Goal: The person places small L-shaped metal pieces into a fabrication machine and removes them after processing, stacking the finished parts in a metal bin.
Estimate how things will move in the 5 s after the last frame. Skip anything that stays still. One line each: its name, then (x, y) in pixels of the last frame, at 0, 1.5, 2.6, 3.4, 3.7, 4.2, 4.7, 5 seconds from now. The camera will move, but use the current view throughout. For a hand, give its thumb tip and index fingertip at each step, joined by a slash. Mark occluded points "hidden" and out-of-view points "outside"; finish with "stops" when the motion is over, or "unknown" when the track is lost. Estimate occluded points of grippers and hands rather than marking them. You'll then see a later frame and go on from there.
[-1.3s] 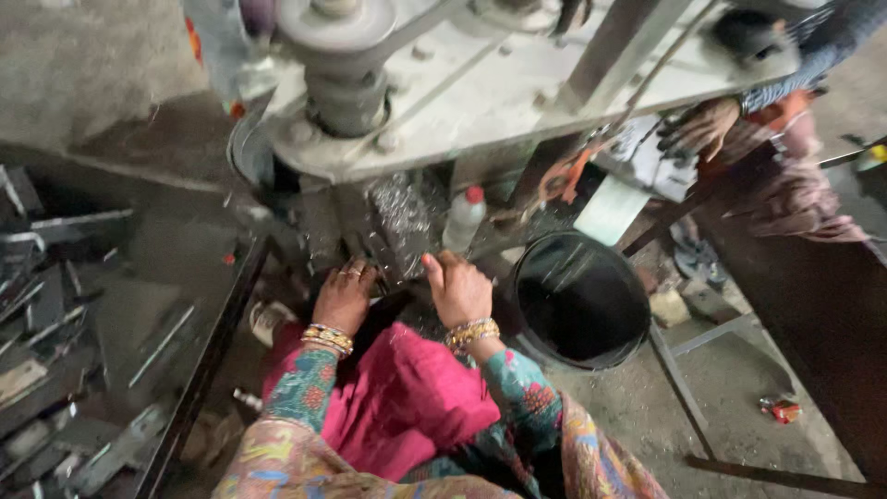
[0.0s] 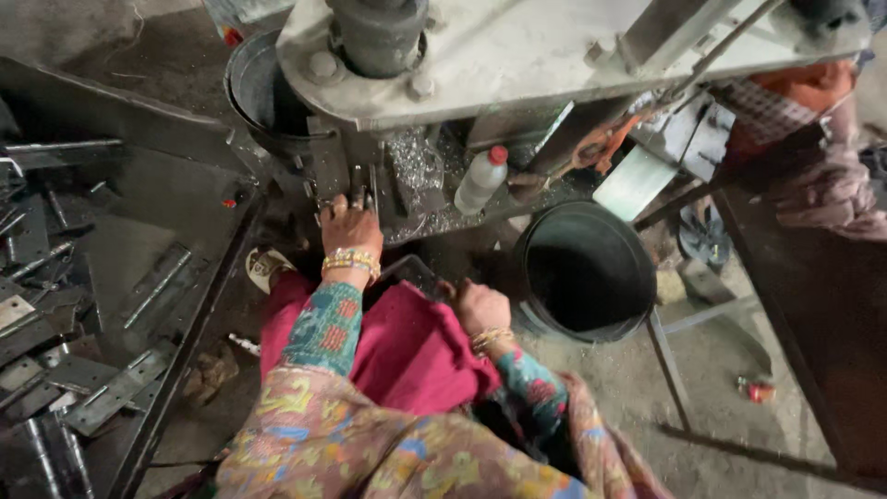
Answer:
steel hinge plate: (362, 191) (356, 155) (204, 260) hidden hidden hidden hidden hidden
left hand: (376, 230)/(375, 223) (363, 176)/(362, 180) (206, 273)/(171, 256) (386, 204)/(381, 203) (384, 215)/(381, 202) (385, 210)/(378, 206) (379, 199)/(375, 191) (374, 202)/(371, 193)
right hand: (446, 286)/(472, 306) (442, 277)/(465, 287) (437, 272)/(469, 278) (453, 288)/(467, 289) (453, 288)/(469, 288) (454, 299)/(465, 300) stops

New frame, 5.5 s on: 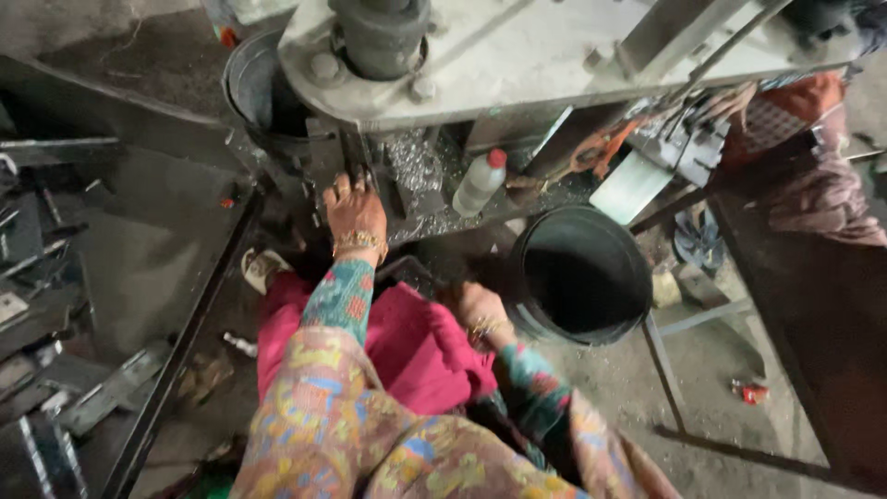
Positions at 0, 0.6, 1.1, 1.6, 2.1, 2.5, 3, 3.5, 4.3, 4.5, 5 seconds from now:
bent metal machine lever: (427, 276) (427, 274) (426, 260) (427, 260) (433, 264) (436, 255) (434, 254) (436, 260) (434, 272) (434, 270) (444, 268)
steel hinge plate: (360, 164) (351, 152) (365, 194) (374, 197) (368, 205) (364, 187) (367, 175) (366, 166) (357, 154) (357, 172) (129, 357)
steel hinge plate: (111, 392) (111, 392) (111, 392) (111, 392) (111, 392) (111, 392) (111, 392) (111, 392) (111, 392) (111, 392) (133, 364)
left hand: (368, 195)/(365, 188) (363, 177)/(358, 166) (392, 259)/(367, 210) (397, 220)/(402, 202) (384, 235)/(379, 219) (379, 217)/(375, 212) (384, 208)/(378, 213) (382, 201)/(378, 203) (368, 189)/(363, 187) (374, 199)/(371, 198) (179, 339)/(186, 331)
right hand: (442, 289)/(455, 292) (440, 291)/(458, 296) (430, 274)/(453, 273) (434, 276)/(455, 276) (440, 274)/(458, 277) (442, 277)/(464, 275) (443, 265)/(462, 266) (445, 281)/(465, 284) (451, 298)/(460, 298) (447, 293)/(462, 294) (458, 282)/(481, 276)

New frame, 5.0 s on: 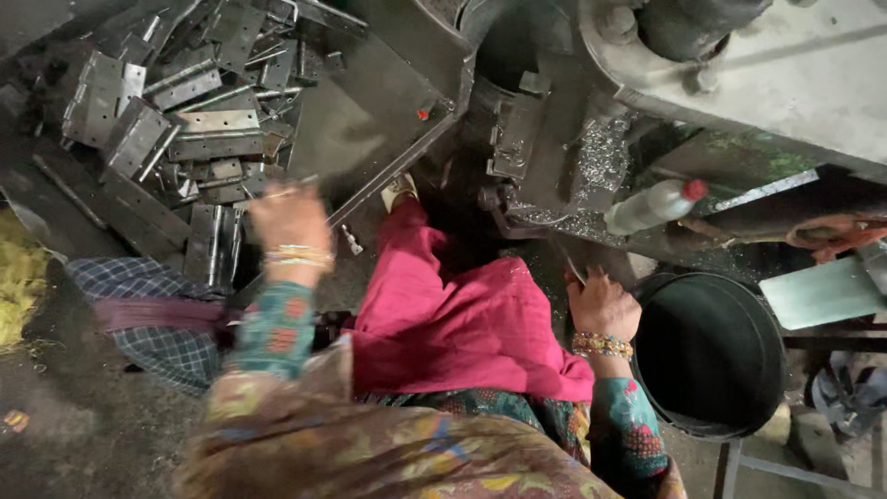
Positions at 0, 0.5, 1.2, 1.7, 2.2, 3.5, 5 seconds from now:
steel hinge plate: (284, 200) (305, 183) (539, 234) (527, 170) (536, 155) (542, 111) (541, 143)
left hand: (317, 197)/(324, 193) (311, 177)/(313, 166) (510, 210)/(513, 210) (515, 198)/(519, 174) (522, 185)/(519, 181) (534, 128)/(530, 123) (527, 177)/(524, 174)
right hand: (569, 275)/(593, 282) (569, 273)/(591, 268) (549, 244)/(548, 227) (552, 283)/(564, 270) (550, 283)/(561, 288) (554, 274)/(566, 280) (557, 265)/(570, 266)

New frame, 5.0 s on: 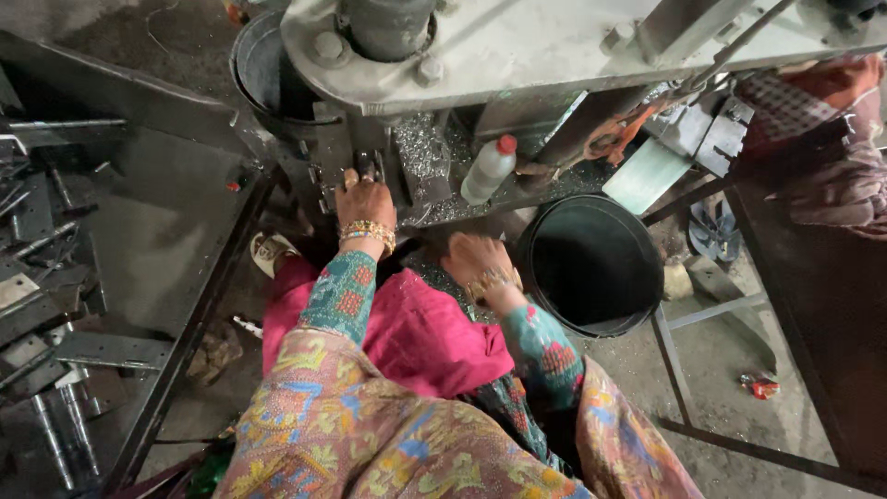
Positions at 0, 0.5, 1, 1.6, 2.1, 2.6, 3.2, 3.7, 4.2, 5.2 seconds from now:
bent metal machine lever: (434, 249) (432, 249) (436, 248) (436, 264) (433, 259) (440, 265) (460, 269) (432, 268) (440, 267) (437, 262)
steel hinge plate: (369, 169) (366, 164) (368, 155) (362, 136) (351, 166) (72, 334) hidden hidden hidden hidden
steel hinge plate: (114, 351) (114, 351) (114, 351) (114, 351) (110, 360) (107, 369) (384, 248) (362, 197) (372, 180) (367, 152)
left hand: (380, 201)/(378, 199) (379, 194)/(375, 197) (384, 179)/(379, 182) (368, 160)/(365, 163) (368, 174)/(365, 179) (142, 358)/(147, 326) (388, 252)/(387, 238) (374, 215)/(367, 192) (380, 208)/(377, 194) (381, 180)/(377, 170)
right hand: (444, 264)/(458, 259) (446, 263)/(462, 262) (450, 268)/(465, 269) (451, 283)/(462, 285) (458, 277)/(465, 279) (453, 278)/(468, 266) (400, 277)/(399, 246) (449, 283)/(458, 274) (453, 292)/(465, 292) (452, 290)/(460, 286)

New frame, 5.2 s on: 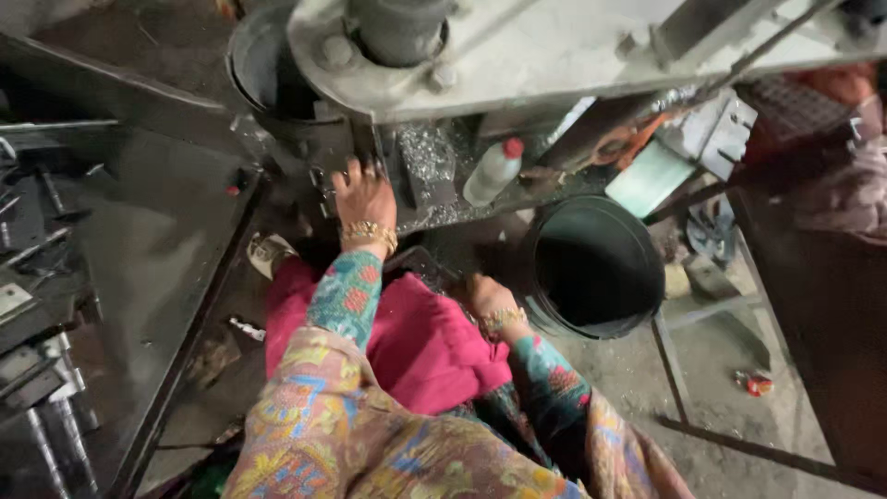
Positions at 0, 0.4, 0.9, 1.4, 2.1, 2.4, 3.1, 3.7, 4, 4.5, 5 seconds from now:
steel hinge plate: (366, 155) (357, 149) (352, 145) (353, 146) (356, 146) (355, 164) (375, 190) (368, 194) (364, 175) (364, 158) (360, 157)
left hand: (381, 183)/(375, 172) (369, 165)/(363, 154) (361, 176)/(356, 165) (362, 167)/(358, 147) (365, 166)/(360, 151) (379, 199)/(365, 168) (384, 203)/(376, 197) (383, 226)/(378, 220) (377, 205)/(373, 208) (379, 185)/(374, 185) (369, 176)/(365, 182)
right hand: (454, 294)/(462, 289) (450, 286)/(466, 286) (445, 284)/(460, 289) (446, 285)/(461, 285) (445, 290)/(462, 294) (441, 277)/(459, 269) (441, 278)/(458, 271) (455, 296)/(469, 294) (444, 268)/(463, 264) (451, 272)/(465, 276) (456, 283)/(469, 287)

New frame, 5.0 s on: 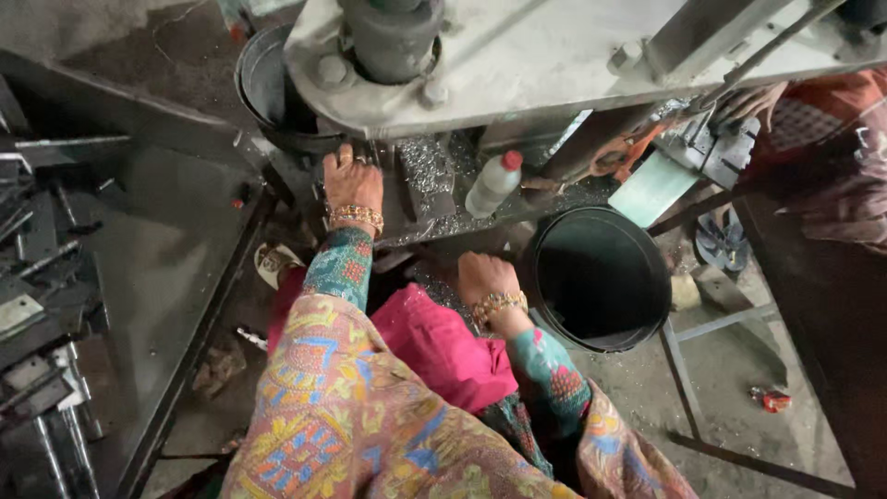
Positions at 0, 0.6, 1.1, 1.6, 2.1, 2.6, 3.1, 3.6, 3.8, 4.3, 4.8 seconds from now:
steel hinge plate: hidden hidden outside (102, 237) (215, 213) stops
steel hinge plate: hidden hidden hidden hidden (166, 256) (323, 200) (376, 188) (377, 175) (371, 166) (369, 158) (367, 148)
left hand: (370, 171)/(366, 177) (375, 187)/(365, 179) (47, 234)/outside (145, 259)/(139, 261) (140, 261)/(139, 264) (279, 222)/(263, 221) (383, 229)/(384, 216) (381, 213)/(380, 214) (381, 205)/(378, 207) (378, 190)/(378, 192) (369, 174)/(369, 179)
right hand: (457, 278)/(470, 283) (443, 254)/(464, 250) (463, 246)/(481, 242) (460, 249)/(480, 254) (449, 252)/(469, 254) (446, 247)/(460, 248) (453, 256)/(466, 252) (454, 271)/(473, 272) (454, 277)/(470, 280) (459, 283)/(473, 284) (456, 293)/(477, 295)

